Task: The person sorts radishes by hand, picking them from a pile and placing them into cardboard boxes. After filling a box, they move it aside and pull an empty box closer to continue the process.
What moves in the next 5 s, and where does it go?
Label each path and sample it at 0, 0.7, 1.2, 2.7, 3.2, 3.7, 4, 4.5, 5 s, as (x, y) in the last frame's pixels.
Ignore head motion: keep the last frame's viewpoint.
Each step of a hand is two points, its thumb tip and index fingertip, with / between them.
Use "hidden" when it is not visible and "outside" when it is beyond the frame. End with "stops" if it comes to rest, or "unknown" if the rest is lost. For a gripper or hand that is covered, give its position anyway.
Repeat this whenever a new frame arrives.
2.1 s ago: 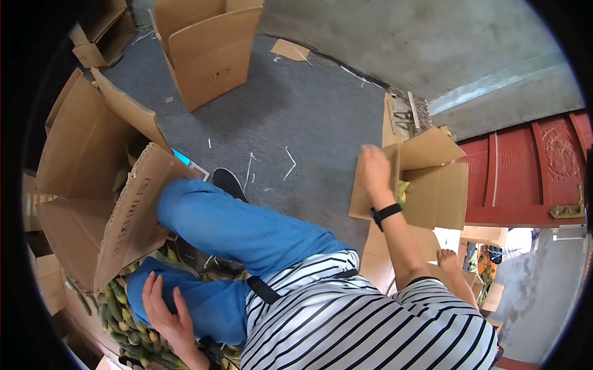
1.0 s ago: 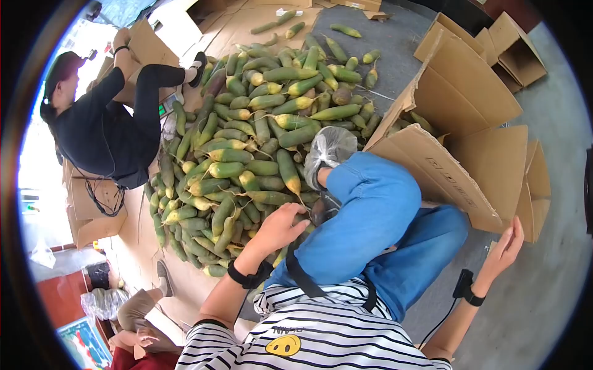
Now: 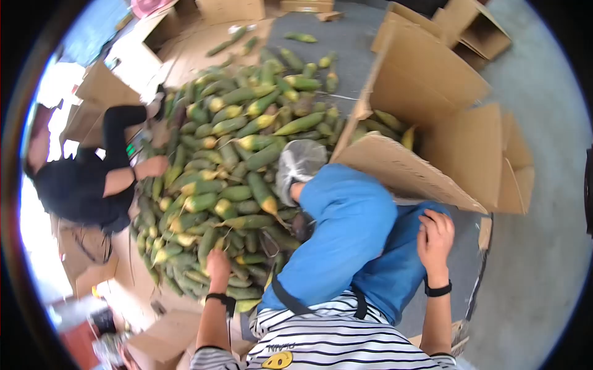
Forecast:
empty cardboard box with upright flaps: hidden hidden hidden (448, 298) (497, 226) (495, 197) (494, 205) stops
left hand: (223, 255)/(223, 255) (231, 245)/(229, 245) (301, 270)/(302, 264) (430, 210)/(448, 179) (394, 242)/(407, 220) (390, 243)/(406, 223) (379, 243)/(396, 226) (372, 246)/(388, 232) (360, 244)/(373, 227)
right hand: (425, 229)/(424, 219) (426, 225)/(425, 218) (432, 227)/(431, 220) (488, 306)/(488, 306) (506, 207)/(508, 213) (504, 186)/(511, 180) (448, 241)/(449, 232) (431, 302)/(431, 295) outside

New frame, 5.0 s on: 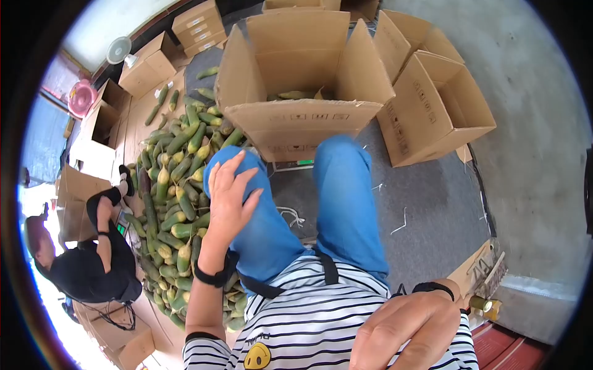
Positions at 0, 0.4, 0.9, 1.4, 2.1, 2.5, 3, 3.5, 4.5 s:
cardboard box with spread flaps: hidden hidden hidden hidden hidden (486, 187) (478, 214) (472, 210) (454, 130)
left hand: (255, 191)/(252, 171) (232, 88)/(221, 73) (223, 74)/(215, 84) (225, 75)/(219, 81) (227, 75)/(224, 81) (227, 73)/(224, 81) (225, 75)/(220, 81) (224, 75)/(219, 81) (230, 72)/(215, 80)
right hand: outside (431, 162)/(426, 191) (432, 144)/(427, 154) (423, 163)/(421, 166) (375, 67)/(379, 70) (450, 137)/(466, 130) (462, 225)/(473, 226) (478, 185)/(474, 189) (446, 72)/(452, 73)

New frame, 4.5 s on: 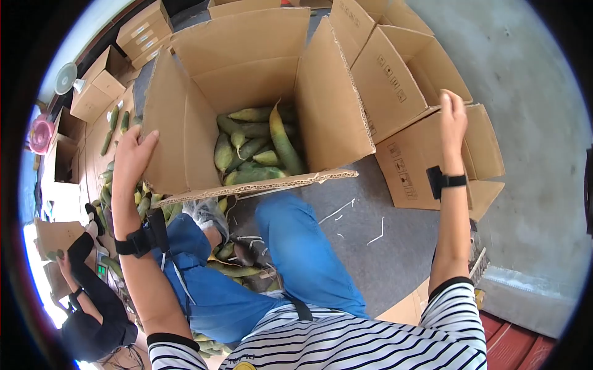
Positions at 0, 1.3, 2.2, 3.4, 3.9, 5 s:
large cardboard box of radishes: (255, 116) (434, 311) (442, 340) hidden hidden hidden
cardboard box with spread flaps: (440, 162) (466, 191) (462, 172) (325, 155) (242, 110) (244, 114)
left hand: (153, 130)/(140, 143) (410, 306)/(407, 302) (361, 270)/(353, 261) (185, 191)/(176, 162) (130, 165)/(129, 158) (210, 288)/(202, 285)
right hand: (439, 94)/(444, 90) (445, 342)/(443, 346) (442, 200)/(442, 198) (449, 225)/(442, 219) (367, 105)/(367, 110) unknown

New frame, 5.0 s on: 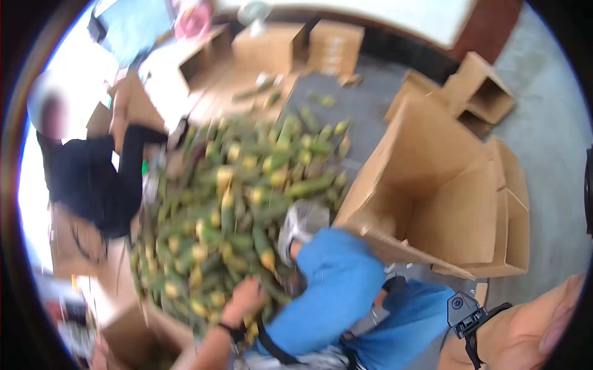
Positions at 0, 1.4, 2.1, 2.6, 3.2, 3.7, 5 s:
plump green radish with pale end: hidden (326, 141) (358, 225) hidden hidden hidden hidden
thick green radish: hidden (278, 210) (278, 210) (278, 210) (280, 206) (274, 192) hidden
left hand: (265, 292)/(258, 283) (274, 153)/(289, 142) (353, 210)/(355, 197) (281, 228)/(278, 216) (278, 230)/(267, 223) (284, 235)/(278, 214) (213, 281)/(201, 269)
right hand: (40, 236)/(57, 200) (425, 262)/(434, 250) (420, 261)/(427, 256) (421, 267)/(421, 261) (425, 266)/(425, 261) (416, 269)/(419, 264) (409, 271)/(418, 270)

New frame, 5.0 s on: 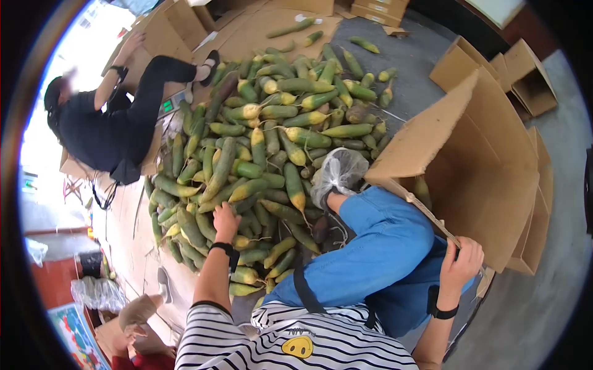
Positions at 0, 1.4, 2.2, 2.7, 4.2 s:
green radish with yellow end: (250, 189) (255, 188) (479, 164) hidden hidden
left hand: (238, 220)/(227, 207) (238, 198)/(231, 200) (427, 187)/(428, 173) (233, 198)/(219, 182) (349, 208)/(342, 185)

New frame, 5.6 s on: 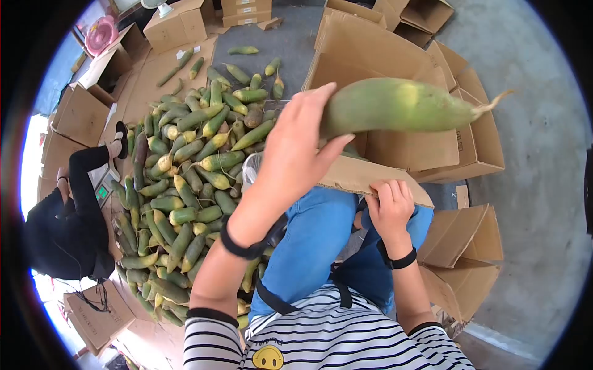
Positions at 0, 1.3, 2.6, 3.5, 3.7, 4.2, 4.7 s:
dark green radish: hidden hidden hidden (240, 252) (227, 236) (334, 124) hidden
left hand: (341, 135)/(333, 90) (192, 257)/(188, 257) (213, 259)/(201, 250) (243, 261)/(235, 266) (231, 260)/(224, 260) (332, 139)/(302, 103) (165, 281)/(148, 289)
right hand: (369, 196)/(375, 189) (367, 196)/(370, 189) (316, 219)/(314, 212) (304, 221)/(298, 216) (308, 222)/(302, 218) (316, 221)/(310, 217) (308, 222)/(303, 217)

